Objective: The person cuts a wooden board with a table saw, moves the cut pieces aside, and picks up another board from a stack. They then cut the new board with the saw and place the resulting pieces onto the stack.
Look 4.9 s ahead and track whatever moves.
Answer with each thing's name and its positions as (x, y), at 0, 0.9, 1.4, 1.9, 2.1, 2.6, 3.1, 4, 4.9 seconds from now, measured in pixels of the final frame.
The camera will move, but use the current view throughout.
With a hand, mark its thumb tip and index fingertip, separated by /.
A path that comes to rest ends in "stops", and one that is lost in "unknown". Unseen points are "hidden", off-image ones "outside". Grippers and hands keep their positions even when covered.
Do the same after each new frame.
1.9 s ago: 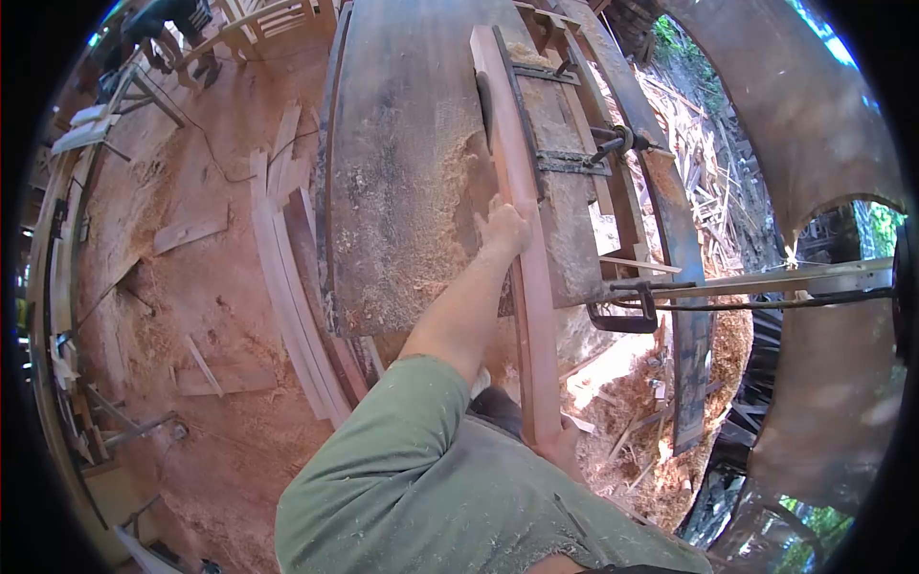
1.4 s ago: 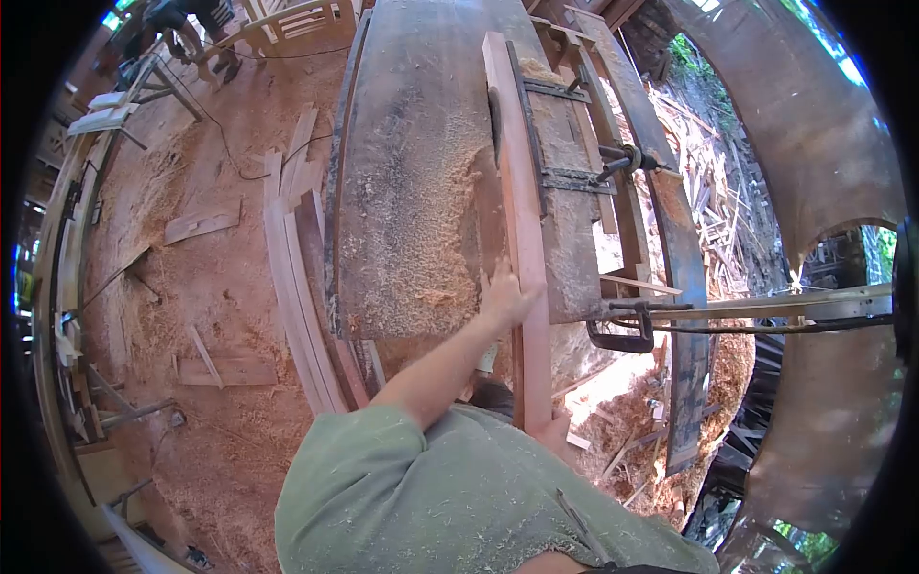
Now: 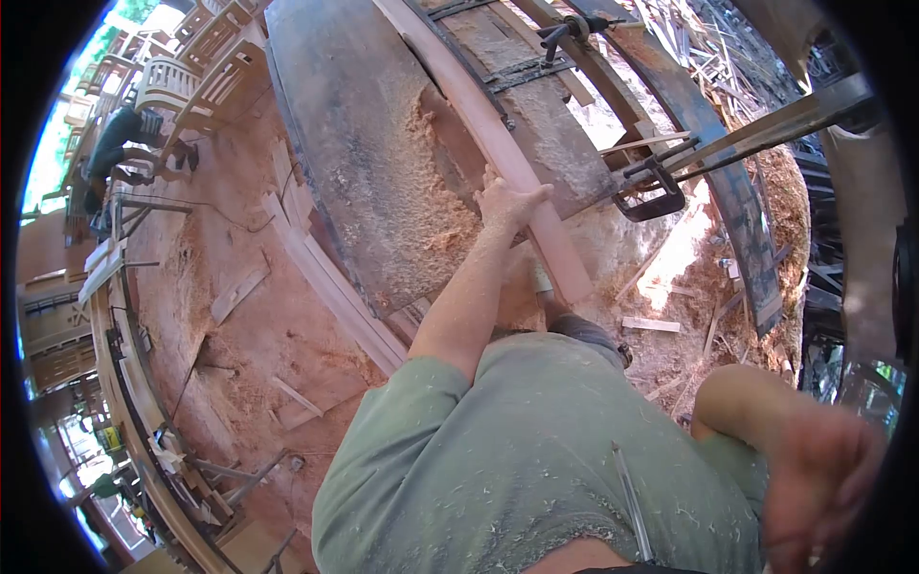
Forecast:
long pinkish wooden board: (481, 122) (464, 99) (469, 120) (457, 106) (456, 102) (444, 89) (437, 80) (418, 60) (411, 53)
left hand: (548, 194)/(492, 171) (570, 315)/(554, 271) (572, 308)/(555, 266) (564, 291)/(546, 254) (559, 279)/(544, 235) (549, 269)/(539, 227) (543, 248)/(533, 222) (529, 219)/(515, 188) (508, 197)/(496, 163)

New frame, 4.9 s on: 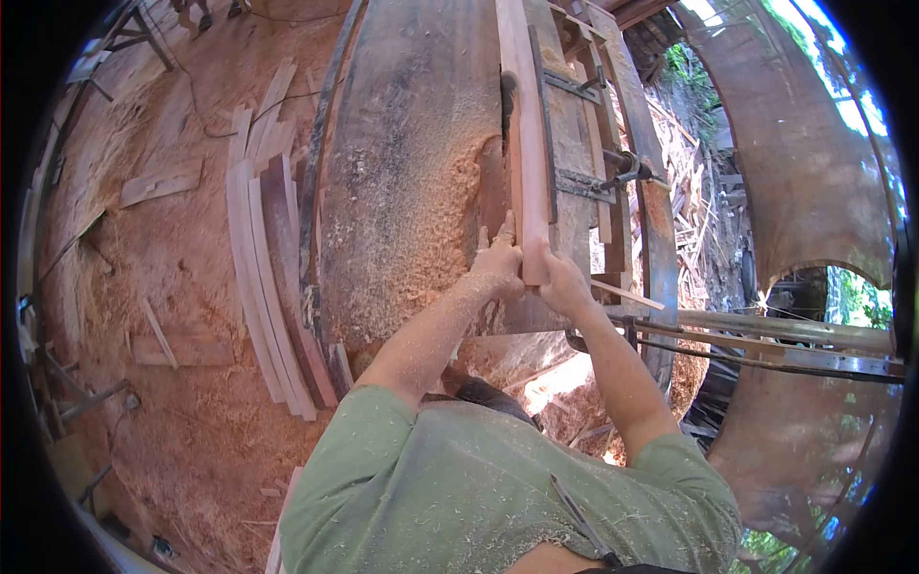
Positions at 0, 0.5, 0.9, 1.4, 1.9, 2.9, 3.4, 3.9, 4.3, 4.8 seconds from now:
long pinkish wooden board: (527, 108) (526, 97) (528, 101) (527, 96) (525, 86) (527, 76) (525, 71) (520, 59) (520, 51) (521, 48)
left hand: (516, 294)/(519, 256) (515, 276)/(522, 233) (516, 260)/(521, 224) (518, 257)/(513, 227) (520, 231)/(514, 233) (392, 150)/(387, 173) (330, 157)/(322, 185) (329, 161)/(322, 187) (332, 156)/(329, 179) (331, 155)/(329, 179)
right hand: (550, 280)/(547, 240) (553, 260)/(546, 222) (550, 253)/(546, 211) (549, 240)/(545, 198) (539, 226)/(547, 180) (538, 198)/(543, 146) (537, 185)/(540, 137) (536, 176)/(541, 126) (537, 166)/(541, 120) (537, 157)/(539, 110)

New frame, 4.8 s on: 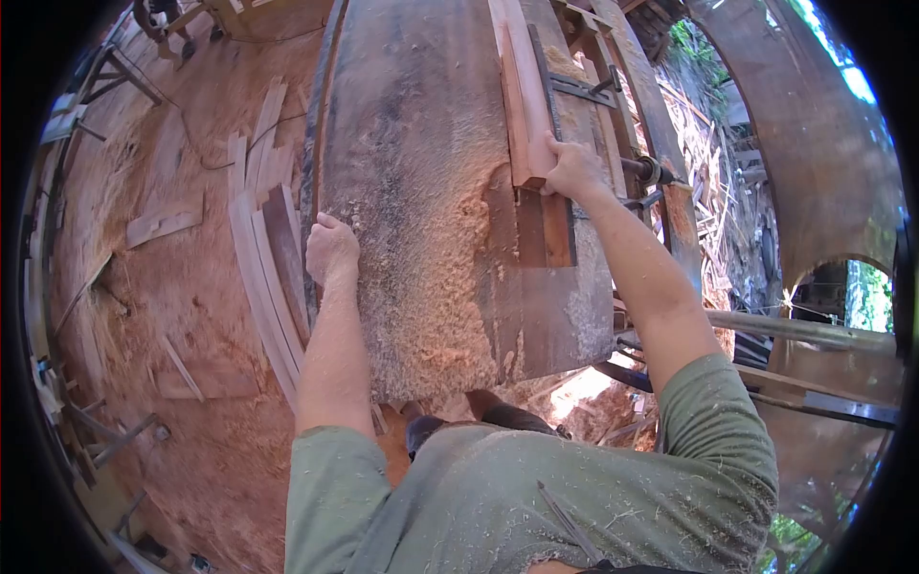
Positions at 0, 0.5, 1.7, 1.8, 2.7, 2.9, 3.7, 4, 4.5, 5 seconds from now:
long pinkish wooden board: (523, 60) (536, 66) (520, 39) (520, 39) (522, 29) (520, 27) (516, 17) (510, 12) outside outside
thin pointed wood offcut: hidden hidden (496, 141) (497, 142) (495, 131) (491, 127) (415, 89) (353, 146) (336, 138) (336, 139)
left hand: (321, 214)/(325, 235) (325, 210)/(324, 233) (513, 36)/(490, 39) (511, 35)/(492, 34) (509, 24)/(494, 19) (507, 20)/(493, 18) (375, 11)/(363, 17) (307, 74)/(295, 90) (332, 123)/(328, 153) (330, 123)/(331, 148)
right hand: (551, 189)/(550, 132) (551, 185)/(554, 134) (560, 166)/(552, 132) (560, 167)/(553, 134) (559, 150)/(548, 116) (556, 149)/(547, 111) (549, 104)/(538, 78) (537, 89)/(533, 54) (518, 46)/(519, 16) (442, 24)/(465, 8)

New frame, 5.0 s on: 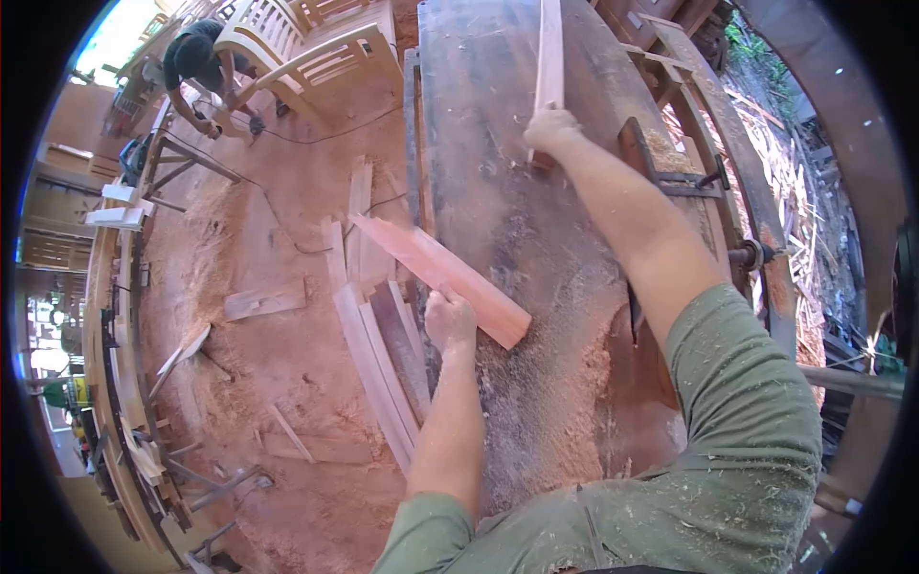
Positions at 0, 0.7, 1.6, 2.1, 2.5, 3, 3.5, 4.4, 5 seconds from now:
long pinkish wooden board: (551, 50) (577, 290) (584, 390) (597, 373) (588, 395) (557, 557) outside outside outside
thin pointed wood offcut: (448, 277) (416, 367) (895, 271) (879, 333) hidden hidden hidden hidden hidden
left hand: (444, 282)/(448, 300) (408, 392)/(415, 378) (517, 494)/(508, 484) (568, 453)/(542, 439) (555, 469)/(534, 460) (563, 571)/(544, 553) outside outside outside
right hand: (538, 133)/(557, 105) (539, 445)/(558, 424) (803, 472)/(804, 463) (663, 537)/(658, 538) (680, 507)/(677, 504) (611, 520)/(606, 514) (543, 565)/(526, 553) outside outside

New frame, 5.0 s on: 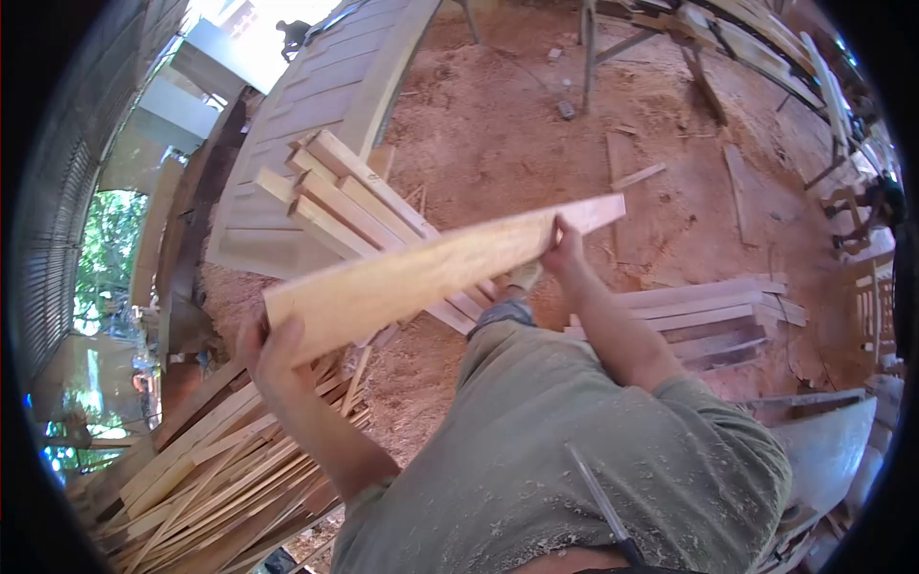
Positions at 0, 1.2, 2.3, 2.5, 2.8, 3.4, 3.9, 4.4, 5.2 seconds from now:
long pinkish wooden board: (452, 264) (421, 104) (400, 128) (400, 130) (404, 129) (416, 120) (416, 137) (434, 140) (434, 140)
left hand: (290, 321)/(279, 308) (373, 66)/(364, 69) (351, 81)/(340, 88) (367, 89)/(354, 98) (372, 85)/(362, 93) (385, 73)/(373, 83) (369, 88)/(358, 94) (604, 272)/(606, 268) (578, 370)/(569, 368)
right hand: (559, 214)/(540, 211) (682, 266)/(679, 272) (642, 305)/(642, 311) (644, 306)/(644, 314) (664, 312)/(662, 318) (664, 295)/(663, 302) (641, 299)/(636, 310) (592, 161)/(591, 155) (594, 398)/(591, 403)

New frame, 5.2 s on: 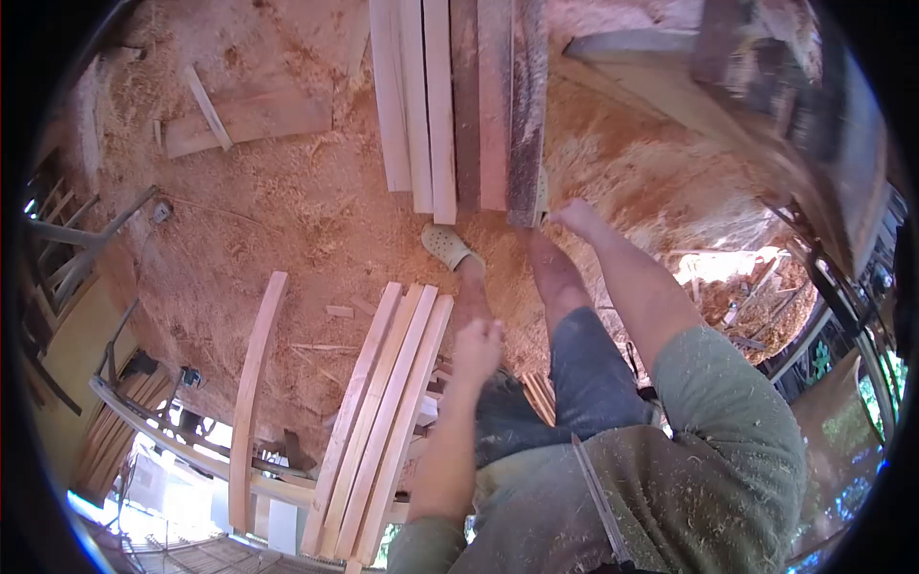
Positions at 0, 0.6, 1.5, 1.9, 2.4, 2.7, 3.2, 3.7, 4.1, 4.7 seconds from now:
wooden board with a dark weathered side: (528, 93) (531, 132) (466, 413) (438, 402) (486, 506) (598, 546) (651, 447) (736, 383) (771, 352) (809, 301)
left hand: (497, 324)/(492, 330) (471, 301)/(456, 293) (430, 549)/(451, 502) (420, 524)/(449, 499) outside/(508, 552) (464, 386)/(510, 336) (545, 365)/(563, 316) (765, 470)/(786, 416) (797, 386)/(793, 359) (871, 265)/(854, 220)
right hand: (549, 217)/(556, 218) (514, 237)/(529, 226) (512, 316)/(467, 307) (457, 364)/(456, 365) outside/(467, 550) outside (710, 551)/(716, 527) (702, 438)/(699, 430) (651, 460)/(645, 450) (655, 464)/(645, 448)

